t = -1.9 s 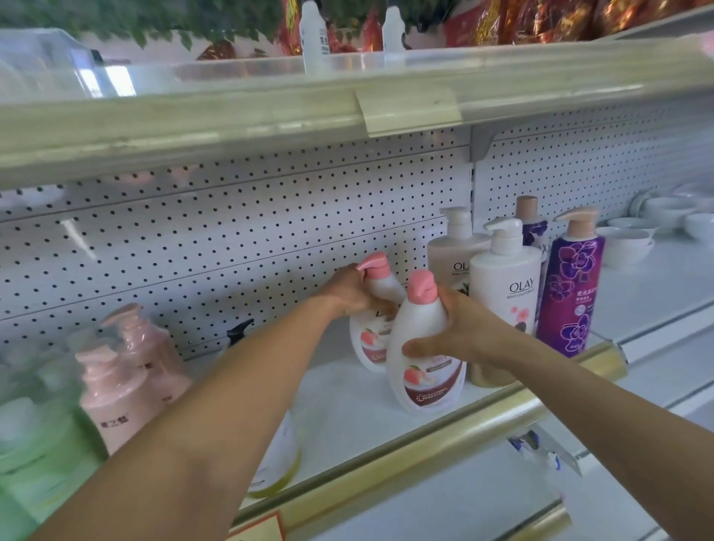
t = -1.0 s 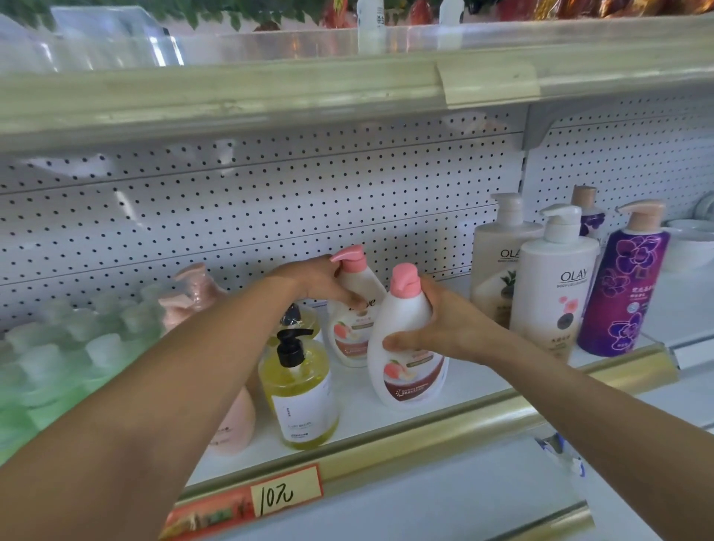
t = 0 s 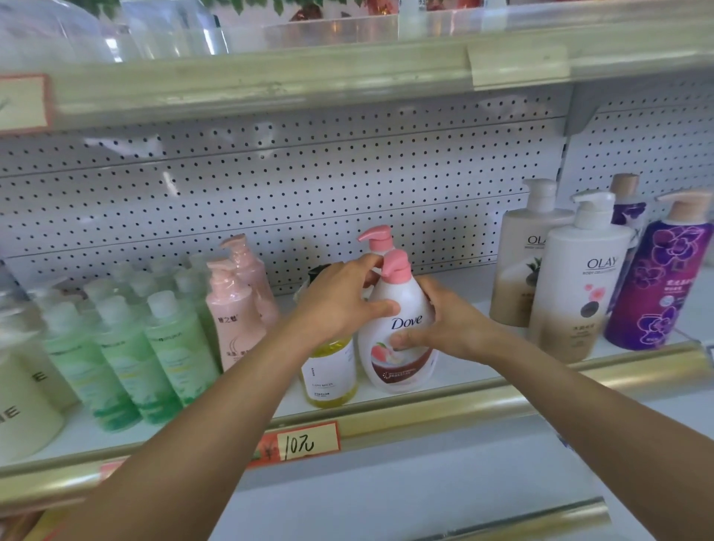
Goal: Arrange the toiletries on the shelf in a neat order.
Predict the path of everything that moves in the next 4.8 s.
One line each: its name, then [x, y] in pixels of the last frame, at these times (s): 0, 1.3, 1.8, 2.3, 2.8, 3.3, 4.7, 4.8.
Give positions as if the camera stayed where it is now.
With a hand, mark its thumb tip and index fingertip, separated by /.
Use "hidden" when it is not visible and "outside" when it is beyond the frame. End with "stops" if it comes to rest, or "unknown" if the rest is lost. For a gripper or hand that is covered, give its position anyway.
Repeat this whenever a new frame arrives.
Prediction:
white and gold Olay pump bottle with pink flowers: [579, 286] [580, 287] [565, 284] [539, 289] [533, 290] [539, 284] [495, 292] [496, 291]
cream Olay pump bottle with green leaves: [524, 261] [524, 261] [524, 261] [524, 261] [562, 223] [562, 218] [481, 229] [481, 224]
left hand: [400, 306]/[391, 266] [584, 339]/[548, 284] [568, 317]/[537, 261] [550, 273]/[514, 258] [497, 230]/[530, 249] [562, 244]/[530, 245] [510, 251]/[485, 228] [498, 228]/[468, 206]
right hand: [390, 343]/[397, 290] [591, 320]/[632, 276] [585, 316]/[582, 298] [566, 292]/[571, 280] [605, 233]/[550, 253] [543, 281]/[560, 234] [490, 306]/[501, 263] [489, 306]/[499, 270]

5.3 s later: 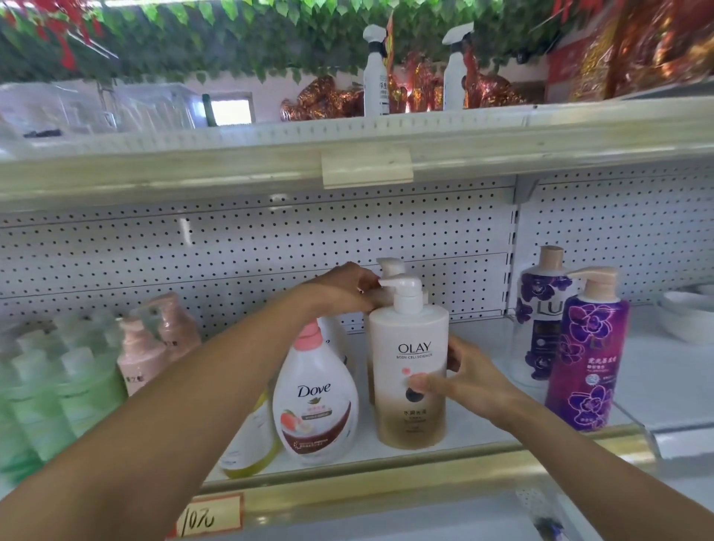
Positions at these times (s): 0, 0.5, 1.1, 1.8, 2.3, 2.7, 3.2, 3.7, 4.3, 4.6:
magenta and purple Lux pump bottle: [588, 357] [588, 357] [588, 357] [588, 357] [588, 357] [588, 357] [588, 356] [520, 360] [516, 358] [509, 357]
white Lux bottle with purple flowers: [541, 320] [541, 320] [541, 320] [541, 320] [541, 320] [541, 320] [541, 320] [541, 320] [555, 318] [573, 336]
left hand: [389, 300]/[375, 305] [390, 302]/[373, 299] [375, 281]/[371, 258] [399, 329]/[383, 306] [418, 352]/[388, 306] [571, 366]/[553, 320] [618, 344]/[577, 316] [538, 346]/[508, 316] [538, 367]/[499, 327] [530, 364]/[493, 328]
right hand: [408, 383]/[414, 347] [406, 382]/[412, 345] [409, 368]/[432, 314] [412, 369]/[424, 340] [468, 379]/[485, 328] [580, 366]/[636, 328] [592, 379]/[604, 343] [571, 343]/[595, 317] [520, 327]/[556, 307] [535, 346]/[577, 320]

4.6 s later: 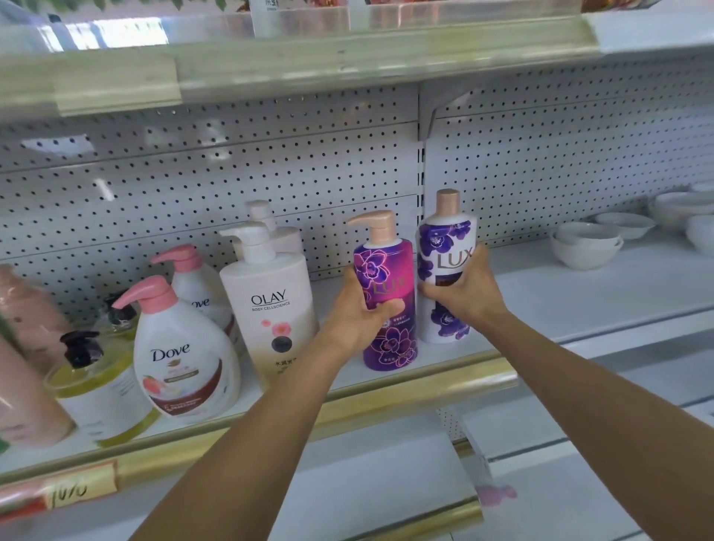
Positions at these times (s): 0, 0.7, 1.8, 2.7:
magenta and purple Lux pump bottle: [386, 299] [379, 296] [372, 294] [373, 294]
left hand: [403, 304]/[374, 271] [414, 337]/[360, 305] [407, 337]/[356, 307] [406, 340]/[358, 310]
right hand: [417, 286]/[458, 256] [420, 320]/[461, 279] [419, 326]/[460, 283] [420, 328]/[460, 283]

